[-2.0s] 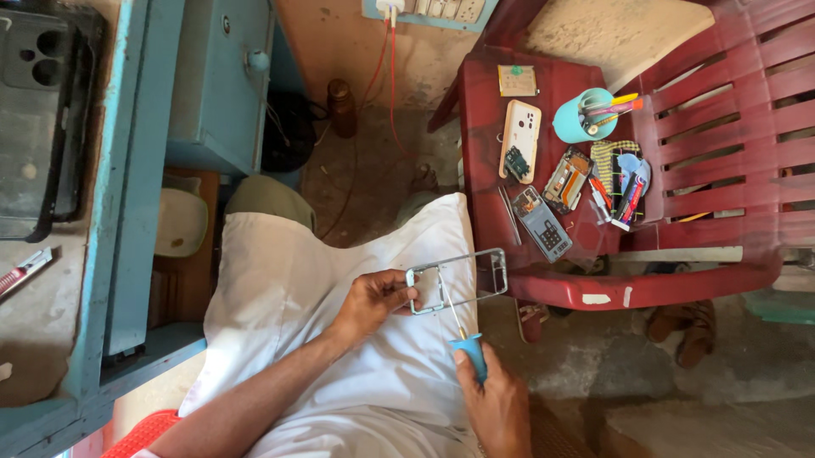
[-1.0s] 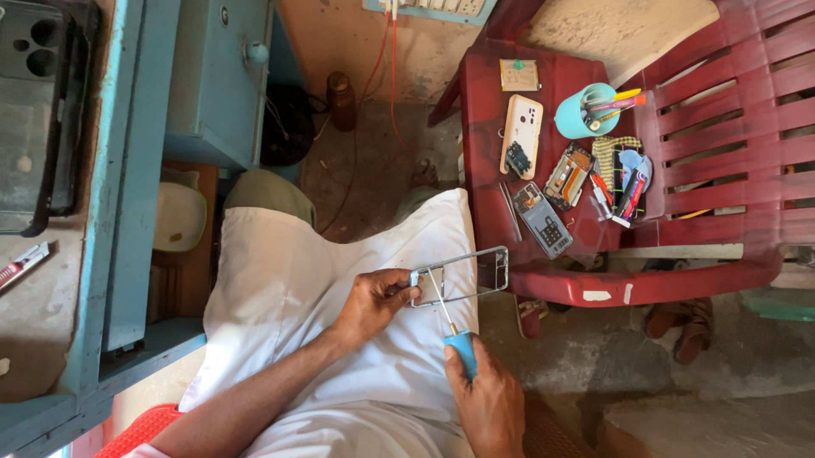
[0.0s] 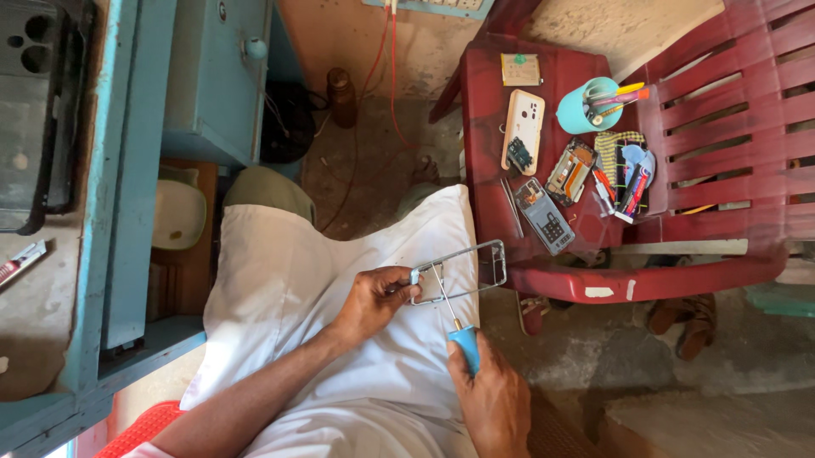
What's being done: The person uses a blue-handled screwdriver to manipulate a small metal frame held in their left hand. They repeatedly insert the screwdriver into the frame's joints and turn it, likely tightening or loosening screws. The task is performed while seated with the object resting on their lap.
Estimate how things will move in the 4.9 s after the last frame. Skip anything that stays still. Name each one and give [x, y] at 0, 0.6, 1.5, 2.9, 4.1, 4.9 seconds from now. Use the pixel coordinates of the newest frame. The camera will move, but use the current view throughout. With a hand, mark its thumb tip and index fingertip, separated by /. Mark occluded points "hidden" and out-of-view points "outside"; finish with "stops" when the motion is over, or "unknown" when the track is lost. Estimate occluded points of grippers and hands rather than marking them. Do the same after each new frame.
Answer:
rectangular metal phone frame: [458, 272] [457, 273] [459, 274] [467, 293] [471, 297] [463, 305]
blue-handled screwdriver: [462, 335] [455, 335] [447, 340] [457, 343] [455, 359] [453, 366]
left hand: [422, 287]/[425, 279] [423, 285]/[425, 282] [424, 280]/[429, 269] [427, 281]/[428, 275] [426, 284]/[428, 275] [438, 270]/[435, 290]
right hand: [452, 347]/[478, 332] [445, 347]/[471, 331] [439, 354]/[456, 336] [446, 359]/[475, 334] [450, 376]/[462, 358] [450, 381]/[462, 364]

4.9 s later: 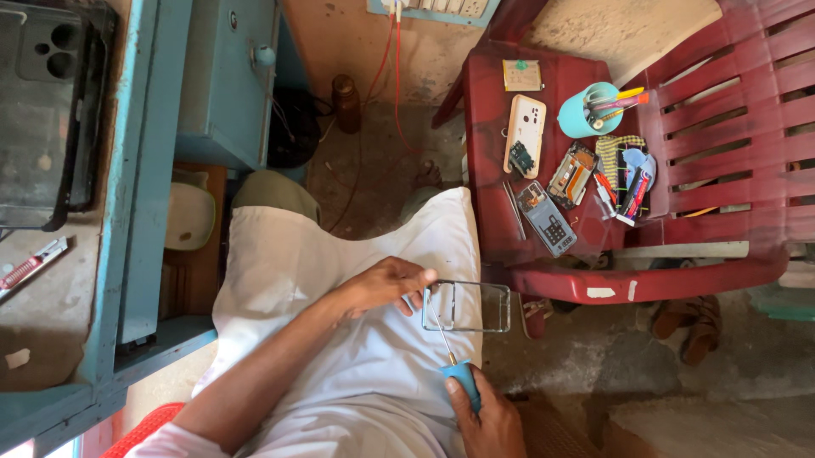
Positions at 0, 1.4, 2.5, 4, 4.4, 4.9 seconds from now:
rectangular metal phone frame: [466, 307] [473, 279] [453, 281] [446, 282] [446, 282] [459, 272]
blue-handled screwdriver: [456, 369] [474, 407] [481, 385] outside [529, 397] [472, 340]
left hand: [441, 272]/[438, 292] [452, 253]/[446, 270] [434, 253]/[431, 229] [525, 418]/[537, 418] [406, 259]/[393, 236] [422, 278]/[433, 275]
right hand: [453, 383]/[465, 367] [468, 417]/[479, 397] [475, 398]/[489, 378] [549, 437]/[551, 428] [527, 401]/[521, 390] [466, 351]/[476, 349]

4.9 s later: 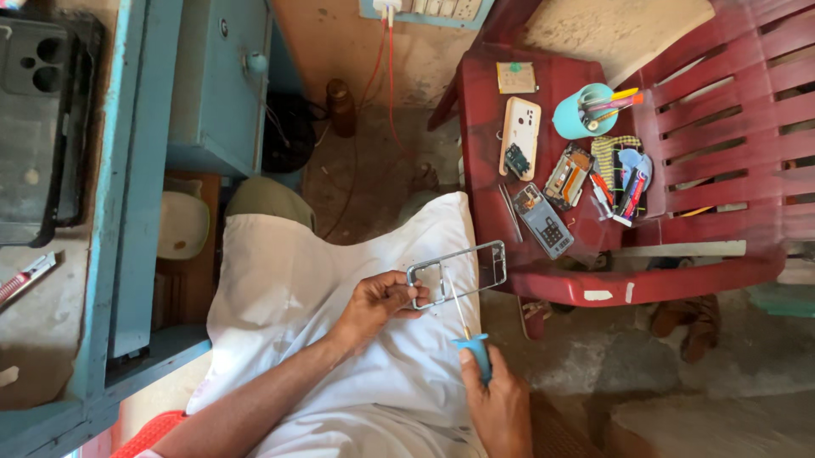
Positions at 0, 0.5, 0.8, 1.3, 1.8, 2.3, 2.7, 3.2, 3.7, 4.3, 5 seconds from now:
blue-handled screwdriver: [471, 343] [468, 340] [466, 340] [467, 339] [462, 338] [468, 336] [472, 354] [461, 335] [459, 335] [453, 338] [451, 337]
left hand: [420, 282]/[431, 279] [423, 286]/[434, 281] [423, 290]/[434, 283] [422, 289]/[432, 283] [423, 288]/[432, 281] [422, 287]/[433, 281] [415, 283]/[426, 270] [417, 282]/[427, 263] stops
right hand: [465, 354]/[475, 352] [461, 351]/[472, 350] [459, 352]/[471, 350] [457, 351]/[472, 351] [453, 350]/[471, 345] [457, 350]/[475, 348] [459, 366]/[480, 356] [452, 347]/[470, 339] [449, 348]/[469, 341] [443, 350]/[465, 338] [440, 351]/[464, 338]

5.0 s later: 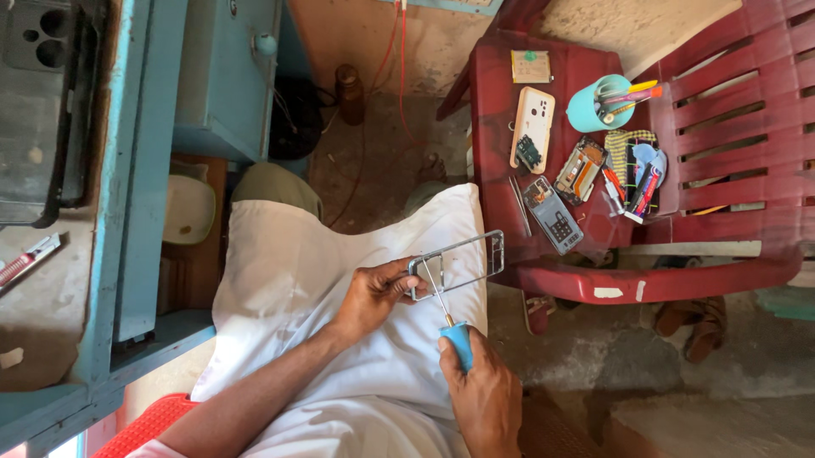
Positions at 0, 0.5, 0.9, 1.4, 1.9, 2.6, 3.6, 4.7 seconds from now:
rectangular metal phone frame: [457, 266] [456, 265] [456, 266] [456, 267] [448, 260] [458, 283] [457, 284] [458, 274]
blue-handled screwdriver: [455, 329] [453, 329] [446, 333] [452, 330] [465, 340] [490, 325] [482, 355] [495, 331]
left hand: [420, 275]/[431, 254] [420, 275]/[429, 254] [419, 276]/[428, 253] [420, 274]/[429, 253] [413, 269]/[422, 250] [416, 244]/[414, 264] [420, 269]/[426, 266] [417, 272]/[427, 271]
right hand: [443, 343]/[467, 331] [442, 343]/[465, 330] [436, 346]/[459, 333] [441, 345]/[463, 332] [455, 354]/[480, 340] [484, 339]/[483, 340] [480, 371]/[489, 354] [487, 341]/[500, 349]

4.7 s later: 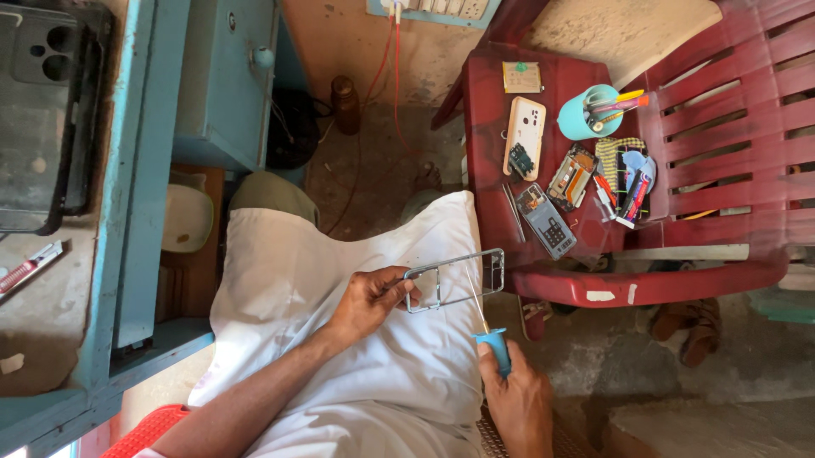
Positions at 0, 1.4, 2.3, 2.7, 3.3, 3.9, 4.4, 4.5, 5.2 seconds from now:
blue-handled screwdriver: [492, 337] [484, 336] [471, 343] [465, 343] [468, 339] [450, 345] [468, 336] [461, 337] [454, 338]
left hand: [414, 279]/[424, 278] [410, 279]/[420, 276] [410, 293]/[418, 288] [410, 294]/[417, 287] [409, 292]/[414, 291] stops
right hand: [484, 347]/[497, 355] [485, 342]/[475, 346] [462, 356]/[479, 346] [456, 355]/[477, 345] [458, 352]/[481, 341] [442, 358]/[464, 344] [460, 350]/[480, 341] [456, 351]/[475, 341] [446, 352]/[470, 338]

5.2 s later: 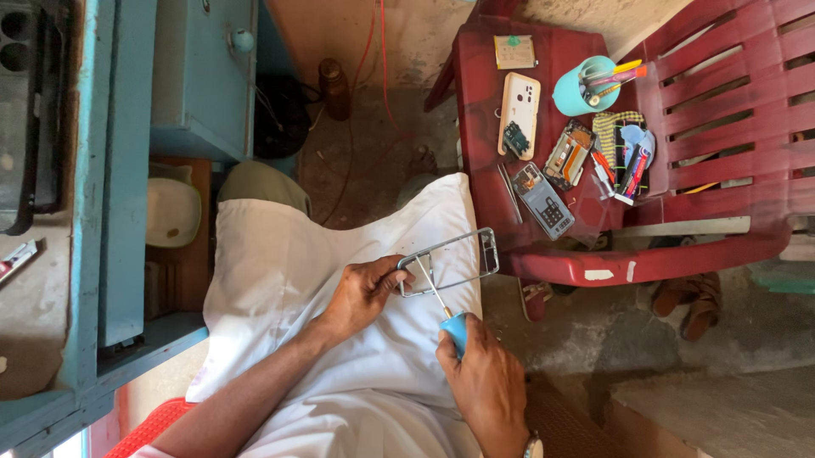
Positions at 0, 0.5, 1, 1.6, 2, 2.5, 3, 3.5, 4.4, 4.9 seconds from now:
rectangular metal phone frame: [448, 262] [448, 262] [449, 263] [449, 264] [449, 264] [448, 262] [448, 266] [425, 295] [424, 303] [424, 304]
blue-handled screwdriver: [453, 322] [469, 312] [460, 320] [461, 321] [459, 321] [451, 323] [448, 325] [487, 309] [463, 319] [459, 319]
left hand: [405, 273]/[409, 277] [404, 272]/[407, 277] [402, 273]/[407, 273] [404, 273]/[409, 274] [403, 272]/[408, 277] [404, 273]/[410, 270] [403, 276]/[411, 260] [403, 256]/[421, 245] [403, 249]/[424, 238] [404, 255]/[427, 237]
right hand: [446, 336]/[470, 321] [460, 323]/[485, 313] [451, 333]/[474, 318] [451, 335]/[475, 322] [450, 334]/[475, 320] [443, 336]/[467, 319] [438, 339]/[459, 321] [481, 323]/[487, 304] [455, 332]/[472, 316] [447, 334]/[472, 316]

